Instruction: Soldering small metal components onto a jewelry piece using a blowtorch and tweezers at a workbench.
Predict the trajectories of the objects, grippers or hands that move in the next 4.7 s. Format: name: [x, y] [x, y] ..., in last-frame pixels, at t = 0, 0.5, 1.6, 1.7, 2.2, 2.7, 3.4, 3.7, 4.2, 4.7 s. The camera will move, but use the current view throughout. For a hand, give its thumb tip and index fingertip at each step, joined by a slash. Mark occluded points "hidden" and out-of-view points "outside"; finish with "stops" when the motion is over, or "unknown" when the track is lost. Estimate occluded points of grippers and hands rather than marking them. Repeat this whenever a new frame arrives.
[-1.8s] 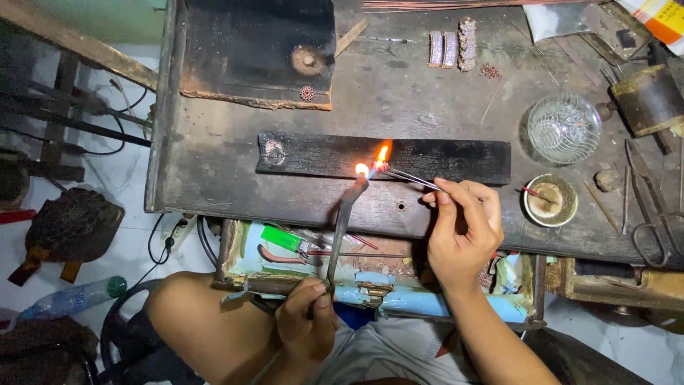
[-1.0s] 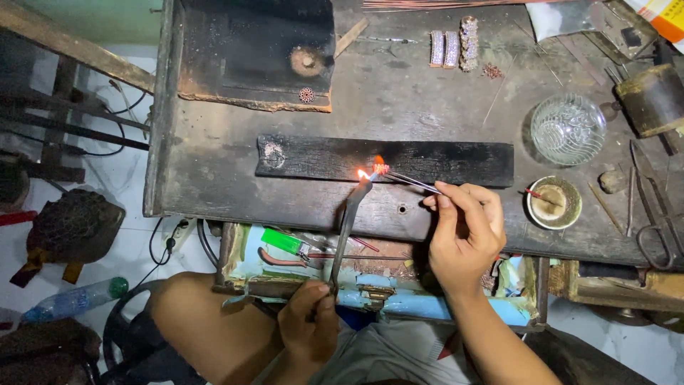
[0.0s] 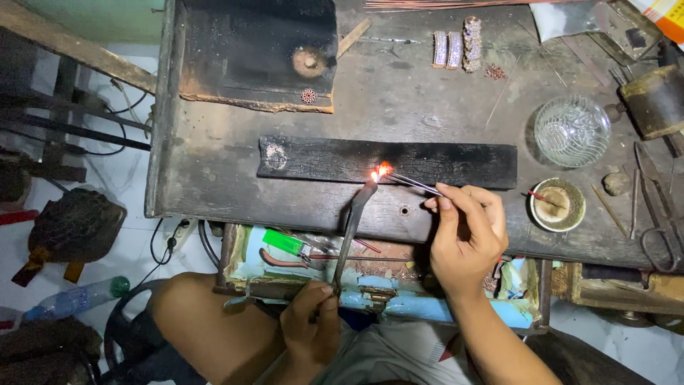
handheld blowtorch: [348, 232] [348, 231] [348, 232] [348, 232] [339, 231] [61, 255] hidden hidden hidden hidden
metal tweezers: [427, 188] [427, 189] [426, 189] [426, 190] [424, 197] [422, 207] [405, 226] [399, 230] [353, 191] [328, 173]
left hand: [329, 304]/[326, 290] [329, 303]/[325, 289] [327, 302]/[325, 290] [327, 303]/[324, 289] [322, 299]/[323, 292] [38, 263]/[35, 243] [158, 122]/[164, 127] [142, 143]/[135, 136] [357, 214]/[351, 240] [301, 167]/[317, 170]
right hand: [449, 196]/[442, 186] [449, 195]/[441, 186] [451, 198]/[443, 189] [450, 199]/[442, 189] [446, 205]/[439, 197] [444, 211]/[438, 205] [416, 229]/[423, 235] [409, 241]/[421, 260] [352, 254]/[357, 254] [317, 338]/[324, 331]

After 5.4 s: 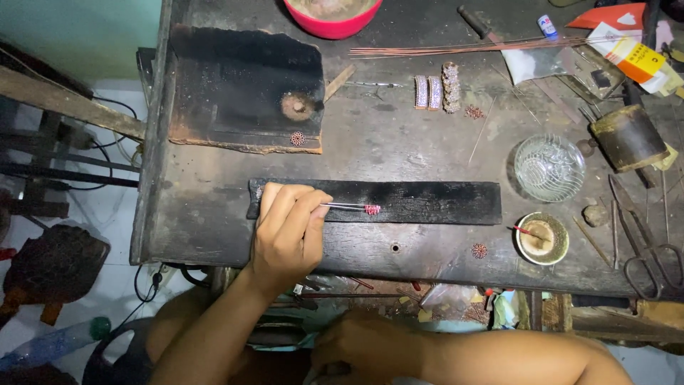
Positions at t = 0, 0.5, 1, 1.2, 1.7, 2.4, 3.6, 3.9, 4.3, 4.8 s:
metal tweezers: [333, 205] [334, 205] [332, 205] [332, 203] [333, 202] [332, 203] [323, 225] [319, 223] [320, 228] [304, 232]
patterned glass bowl: [548, 168] [548, 168] [548, 168] [548, 168] [548, 168] [548, 168] [548, 168] [548, 168] [561, 165] [448, 259]
left hand: [314, 203]/[327, 202] [316, 205]/[328, 203] [312, 203]/[325, 204] [307, 202]/[324, 203] [309, 202]/[325, 203] [305, 206]/[323, 204] [318, 229]/[314, 226] [314, 225]/[312, 227] [320, 230]/[314, 231] [309, 231]/[304, 234]
right hand: [316, 383]/[317, 377] outside/[322, 376] [317, 382]/[323, 375] [313, 384]/[324, 377] [315, 384]/[321, 376] [316, 383]/[325, 377] [438, 296]/[442, 281] [545, 209]/[587, 132] [541, 198]/[586, 127] [435, 306]/[469, 220]

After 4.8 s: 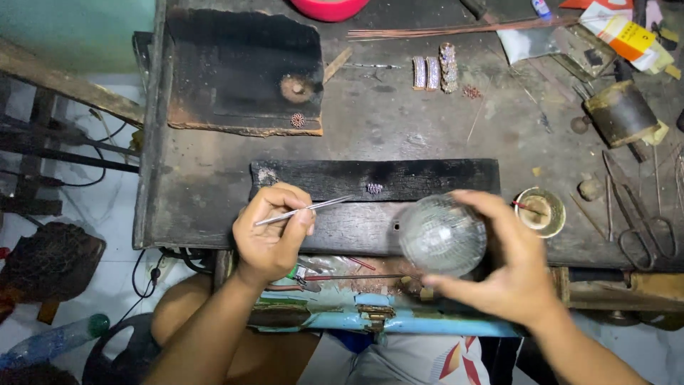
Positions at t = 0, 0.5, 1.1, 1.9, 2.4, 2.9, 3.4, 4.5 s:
metal tweezers: [300, 211] [342, 245] [352, 250] [355, 251] [355, 252] [340, 247] [301, 213] [320, 195]
patterned glass bowl: [442, 235] [406, 238] [403, 241] [401, 243] [401, 243] [405, 243] [491, 204] [535, 114]
left hand: [306, 210]/[300, 213] [348, 246]/[344, 242] [356, 252]/[350, 248] [361, 253]/[356, 250] [368, 249]/[362, 251] [353, 246]/[350, 245] [302, 213]/[297, 215] [316, 190]/[317, 194]
right hand: [430, 281]/[463, 195] [391, 274]/[427, 211] [392, 277]/[429, 217] [388, 273]/[427, 221] [387, 265]/[426, 224] [387, 270]/[425, 221] [454, 233]/[534, 167] [483, 186]/[487, 174]

